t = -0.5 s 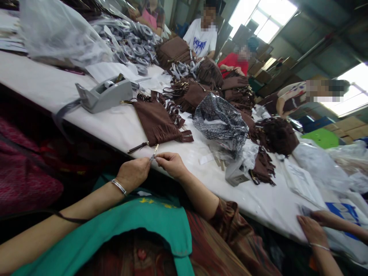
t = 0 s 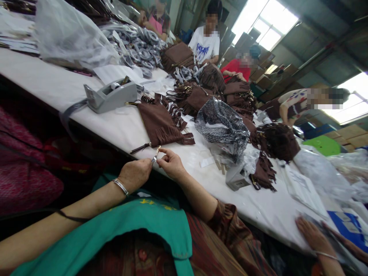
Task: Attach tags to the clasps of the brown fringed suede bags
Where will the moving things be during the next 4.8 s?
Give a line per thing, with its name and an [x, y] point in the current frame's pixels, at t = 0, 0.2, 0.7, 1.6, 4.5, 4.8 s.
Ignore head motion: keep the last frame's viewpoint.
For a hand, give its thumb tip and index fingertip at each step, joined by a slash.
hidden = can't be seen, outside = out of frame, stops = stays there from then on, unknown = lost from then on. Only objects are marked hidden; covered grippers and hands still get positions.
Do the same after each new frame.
brown fringed suede bag: [160, 124] [161, 124] [161, 125] [164, 127] [168, 131] [168, 133]
left hand: [153, 165]/[148, 167] [152, 164]/[148, 157] [154, 160]/[151, 169] [152, 157]/[154, 159] unknown
right hand: [157, 161]/[157, 150] [157, 160]/[158, 149] [159, 160]/[160, 150] [170, 156]/[168, 157] [165, 165]/[165, 167] [169, 169]/[168, 168]

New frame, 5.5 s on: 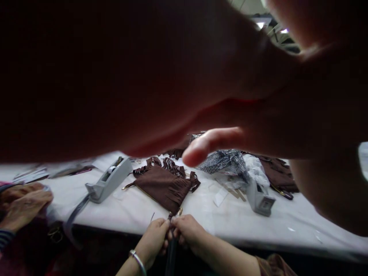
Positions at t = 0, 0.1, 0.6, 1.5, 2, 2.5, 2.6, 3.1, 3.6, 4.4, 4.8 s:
brown fringed suede bag: [164, 186] [164, 186] [170, 191] [163, 186] [168, 190] [173, 202] [172, 202] [172, 202] [162, 183] stops
small translucent white tag: hidden hidden hidden [215, 191] [220, 185] [200, 211] [190, 216] [179, 215] [181, 221] [188, 243] [183, 247]
left hand: [173, 219]/[172, 231] [177, 223]/[177, 235] [175, 215]/[175, 221] [173, 219]/[175, 220] [174, 219]/[175, 219] [175, 218]/[175, 219] [175, 218]/[175, 218] [176, 217]/[175, 219] [174, 217]/[174, 220] [184, 216]/[175, 224] [181, 213]/[176, 223]
right hand: [172, 221]/[174, 233] [171, 221]/[175, 231] [173, 225]/[174, 232] [220, 194]/[221, 196] [221, 184]/[225, 188] [197, 203]/[194, 205] [188, 213]/[186, 219] [179, 217]/[177, 223] [183, 218]/[182, 224] [187, 235]/[188, 242] [182, 237]/[183, 244]

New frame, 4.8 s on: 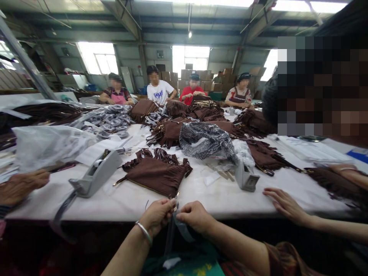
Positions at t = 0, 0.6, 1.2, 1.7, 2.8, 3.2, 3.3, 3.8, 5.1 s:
small translucent white tag: [182, 226] [181, 219] [183, 223] [181, 220] [173, 213] [173, 213] [172, 208] [165, 208] hidden
left hand: [177, 199]/[173, 207] [176, 198]/[173, 206] [177, 199]/[172, 207] [173, 197]/[171, 209] [172, 203]/[174, 215] [174, 202]/[173, 211] [172, 204]/[173, 209] [167, 204]/[165, 211] unknown
right hand: [180, 218]/[181, 223] [178, 215]/[175, 216] [176, 212]/[177, 216] [172, 207]/[175, 212] [173, 209]/[175, 216] [174, 206]/[176, 215] [178, 201]/[175, 203] [167, 209]/[166, 208] [258, 168]/[256, 170]

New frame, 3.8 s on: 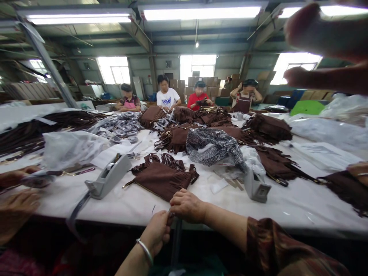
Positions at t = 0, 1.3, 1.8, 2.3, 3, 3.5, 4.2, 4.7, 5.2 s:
small translucent white tag: [171, 214] hidden hidden [174, 206] [172, 212] [171, 216] [171, 215] [170, 217] hidden
right hand: [173, 215]/[172, 214] [269, 176]/[267, 179] [267, 185]/[263, 187] [240, 200]/[239, 203] [173, 216]/[175, 222] [174, 219]/[173, 223] [174, 219]/[171, 223] [176, 216]/[175, 214] [166, 218]/[163, 219]

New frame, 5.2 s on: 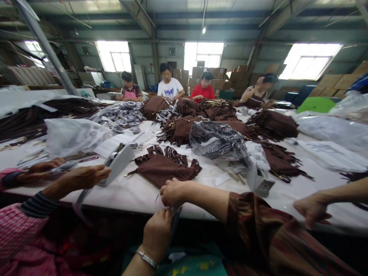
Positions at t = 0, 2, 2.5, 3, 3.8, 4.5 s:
brown fringed suede bag: [166, 169] [144, 73] [152, 103] stops
brown fringed suede bag: hidden [181, 124] [188, 121] [177, 131] [182, 174] [179, 167]
left hand: [169, 216]/[170, 214] [163, 91]/[166, 94] [185, 114]/[182, 115] [174, 146]/[173, 145] [172, 186]/[177, 190] [181, 179]/[184, 184]

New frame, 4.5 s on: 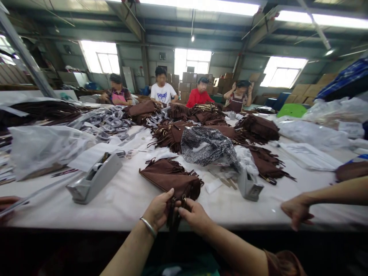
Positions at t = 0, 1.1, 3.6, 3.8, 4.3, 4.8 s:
brown fringed suede bag: [171, 179] [166, 174] [164, 172] [166, 174] [164, 174] [167, 177]
small translucent white tag: hidden hidden [193, 174] [185, 207] [189, 220] [189, 232]
left hand: [174, 190]/[176, 196] [181, 213]/[179, 217] [176, 199]/[176, 203] [181, 203]/[178, 202] [184, 223]/[183, 229] [172, 216]/[172, 213]
right hand: [178, 211]/[175, 209] [187, 221]/[183, 222] [189, 168]/[193, 171] [177, 192]/[181, 194] [187, 212]/[189, 217] [186, 224]/[189, 229]

